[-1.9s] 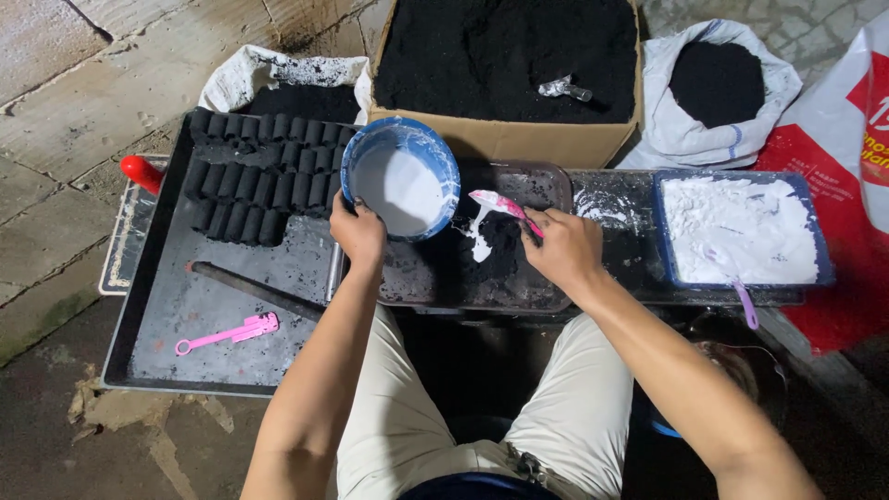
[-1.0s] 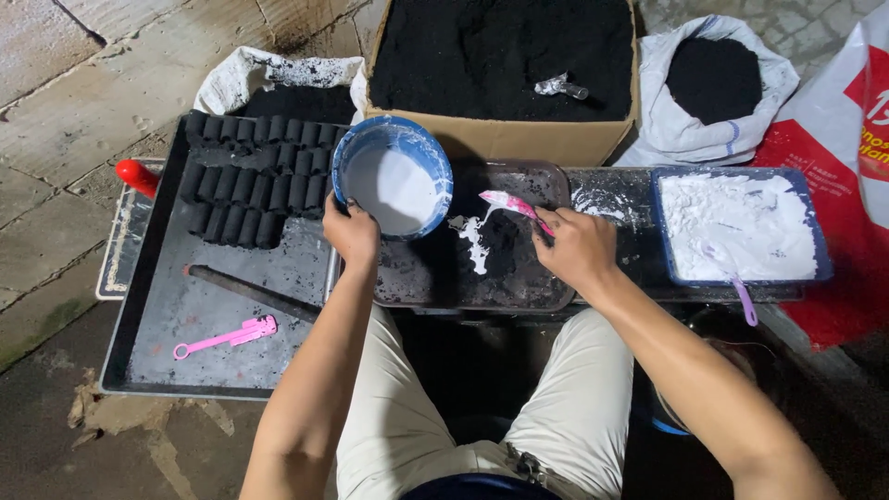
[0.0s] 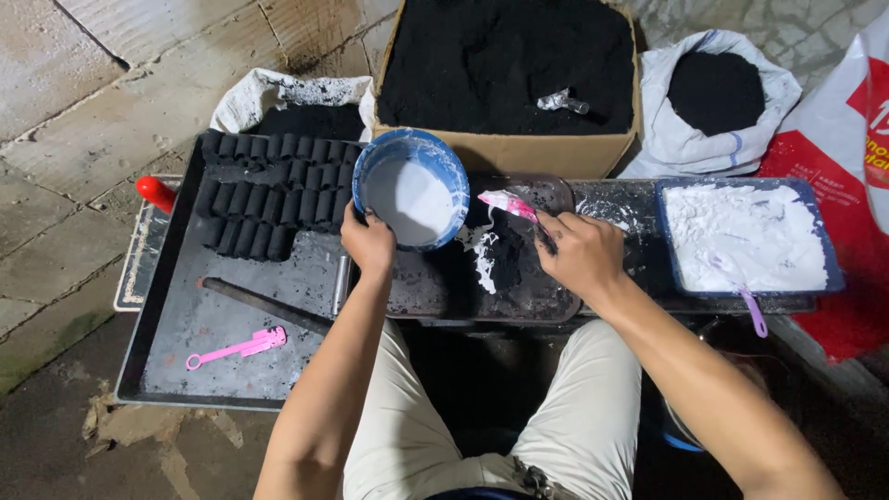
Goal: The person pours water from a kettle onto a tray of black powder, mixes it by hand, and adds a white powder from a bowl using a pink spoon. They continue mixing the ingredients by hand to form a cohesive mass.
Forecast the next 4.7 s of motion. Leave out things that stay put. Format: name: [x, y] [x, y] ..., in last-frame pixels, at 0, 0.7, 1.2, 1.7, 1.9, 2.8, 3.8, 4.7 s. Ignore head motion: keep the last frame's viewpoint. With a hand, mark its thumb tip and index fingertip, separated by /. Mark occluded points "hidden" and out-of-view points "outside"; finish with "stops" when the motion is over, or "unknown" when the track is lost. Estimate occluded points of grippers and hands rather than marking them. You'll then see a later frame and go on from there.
pink plastic spoon: [520, 207] [516, 210] [501, 209] [504, 205] [506, 206] [512, 206] [518, 210] [526, 204]
right hand: [539, 238]/[539, 221] [539, 237]/[537, 223] [523, 235]/[521, 221] [529, 235]/[525, 217] [530, 234]/[526, 219] [537, 236]/[534, 222] [537, 238]/[538, 225] [543, 233]/[546, 218]

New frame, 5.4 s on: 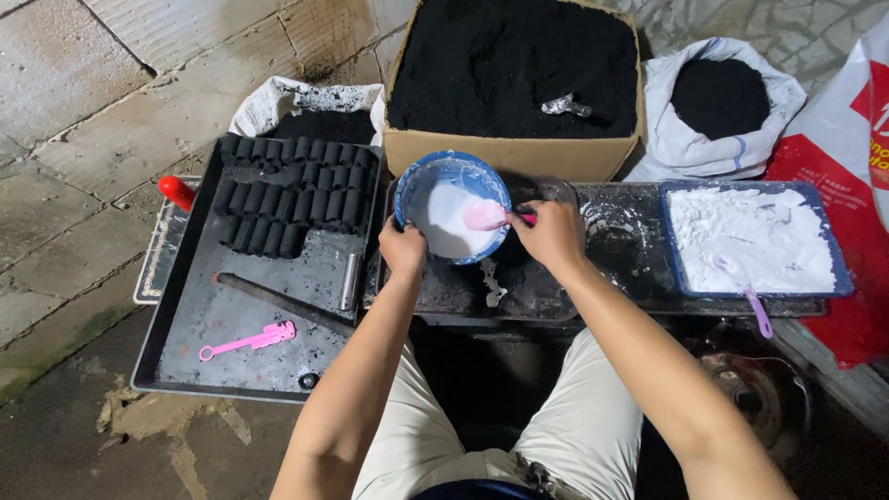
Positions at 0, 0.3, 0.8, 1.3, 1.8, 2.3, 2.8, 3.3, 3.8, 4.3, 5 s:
round blue bowl: [451, 207] [472, 213] [536, 223] [618, 243] [628, 260] [633, 253] stops
pink plastic spoon: [500, 217] [519, 230] [654, 267] stops
mound of black powder mixture: [486, 274] [486, 274] [486, 274] [486, 274] [486, 274] [486, 274] [479, 256] [479, 254] [478, 244] [492, 241] [486, 251]
left hand: [407, 222]/[401, 215] [428, 224]/[423, 216] [493, 229]/[490, 223] [553, 236]/[548, 242] [453, 225]/[455, 230] [475, 277]/[444, 237] [479, 309]/[457, 240] [480, 300]/[456, 238] [463, 276]/[444, 223] [497, 248]/[487, 219] [483, 236]/[480, 249]
right hand: [514, 221]/[522, 212] [557, 219]/[566, 223] [570, 258]/[580, 256] [649, 280]/[658, 279] [652, 299]/[662, 302] [523, 302]/[544, 259] [496, 313]/[494, 244] [486, 299]/[494, 241] [506, 260]/[515, 253] [501, 288]/[508, 217] [474, 283]/[489, 226]

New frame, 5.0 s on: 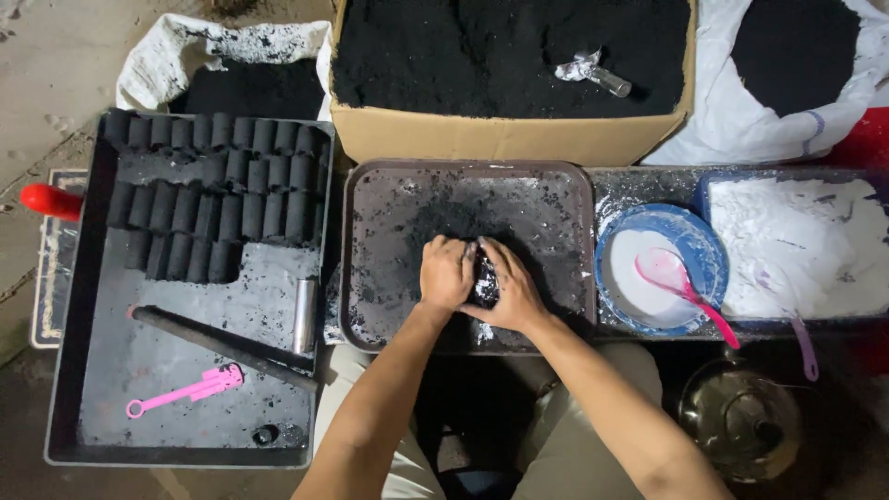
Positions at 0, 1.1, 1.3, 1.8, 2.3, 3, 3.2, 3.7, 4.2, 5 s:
mound of black powder mixture: [476, 269] [463, 266] [460, 264] [465, 274] [473, 279] [471, 268] [471, 265] [482, 260] [478, 261] [463, 259]
left hand: [473, 248]/[469, 262] [445, 256]/[451, 245] [446, 276]/[444, 251] [461, 323]/[454, 250] [471, 341]/[453, 253] [446, 299]/[451, 249] [444, 307]/[436, 237] [476, 292]/[473, 244] [461, 283]/[454, 238] [476, 266]/[459, 246]
right hand: [462, 310]/[480, 241] [469, 282]/[471, 258] [473, 293]/[473, 254] [473, 311]/[468, 247] [495, 336]/[483, 257] [505, 284]/[483, 250] [508, 289]/[505, 257] [504, 280]/[504, 268] [501, 290]/[506, 243] [465, 282]/[465, 250]

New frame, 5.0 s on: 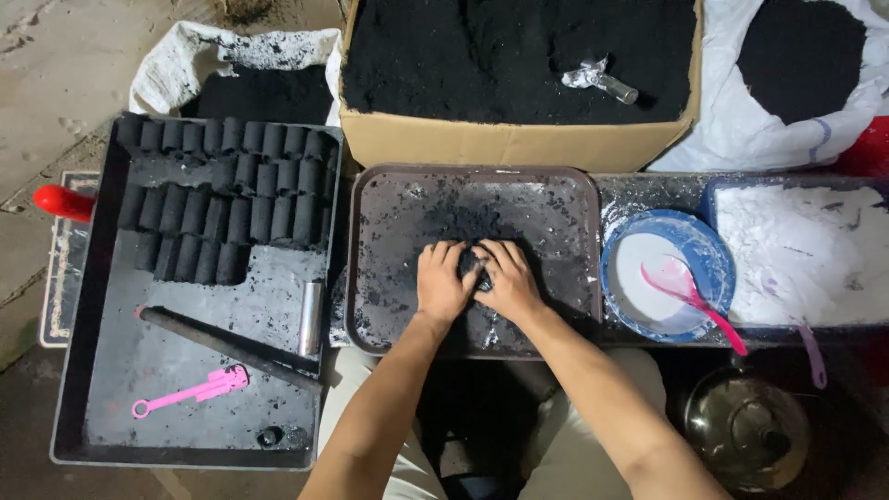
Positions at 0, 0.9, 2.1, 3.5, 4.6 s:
left hand: [483, 267]/[466, 247] [450, 263]/[443, 242] [471, 241]/[463, 250] [462, 271]/[459, 237] [443, 263]/[439, 236]
right hand: [472, 283]/[472, 251] [479, 275]/[493, 246] [468, 295]/[479, 248] [489, 333]/[486, 257] [491, 314]/[492, 253]

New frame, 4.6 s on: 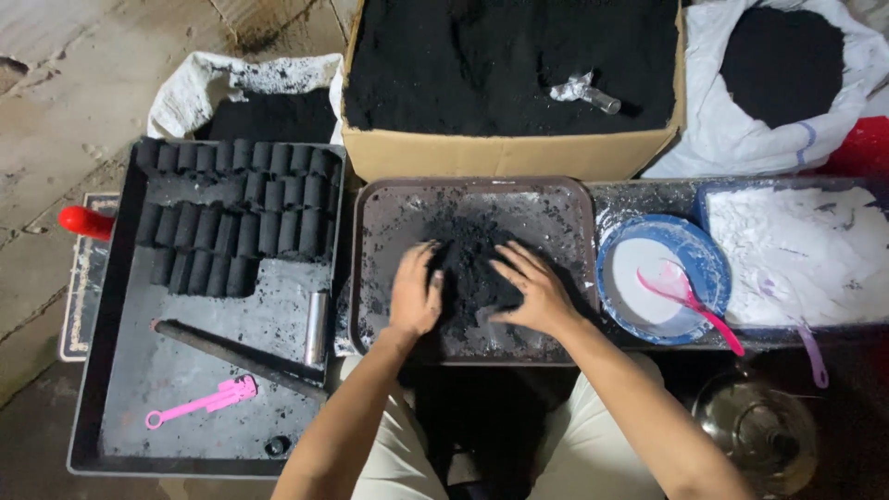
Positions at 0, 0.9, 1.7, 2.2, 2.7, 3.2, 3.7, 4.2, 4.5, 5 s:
left hand: [441, 272]/[437, 247] [479, 275]/[469, 247] [465, 266]/[462, 257] [475, 316]/[454, 271] [464, 289]/[464, 266] [470, 281]/[461, 252] [465, 257]/[458, 255] [454, 267]/[456, 254] [474, 281]/[467, 246] [473, 266]/[461, 261]
right hand: [489, 322]/[489, 261] [483, 253]/[481, 231] [470, 305]/[472, 260] [484, 290]/[493, 282] [474, 306]/[491, 248] [483, 294]/[473, 253] [479, 280]/[481, 263] [495, 266]/[508, 233] [471, 256]/[472, 234] [474, 247]/[485, 262]

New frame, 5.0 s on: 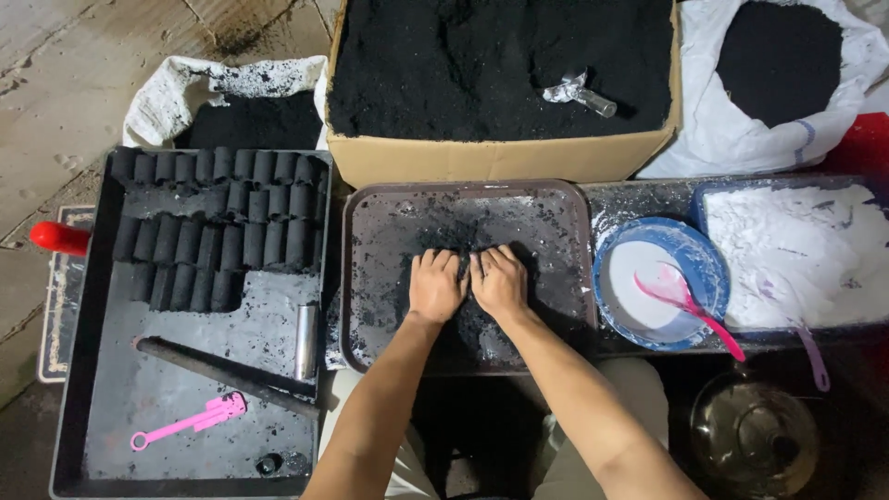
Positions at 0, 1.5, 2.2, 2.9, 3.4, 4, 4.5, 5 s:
left hand: [468, 273]/[456, 268] [451, 256]/[430, 225] [455, 258]/[457, 254] [446, 318]/[435, 253] [451, 274]/[432, 248] [469, 254]/[463, 241] [467, 258]/[462, 252] [466, 259]/[461, 255]
right hand: [468, 255]/[480, 270] [472, 272]/[491, 227] [471, 270]/[470, 249] [480, 320]/[485, 250] [472, 272]/[496, 251] [470, 274]/[492, 248] [474, 273]/[490, 251] [472, 272]/[485, 253]

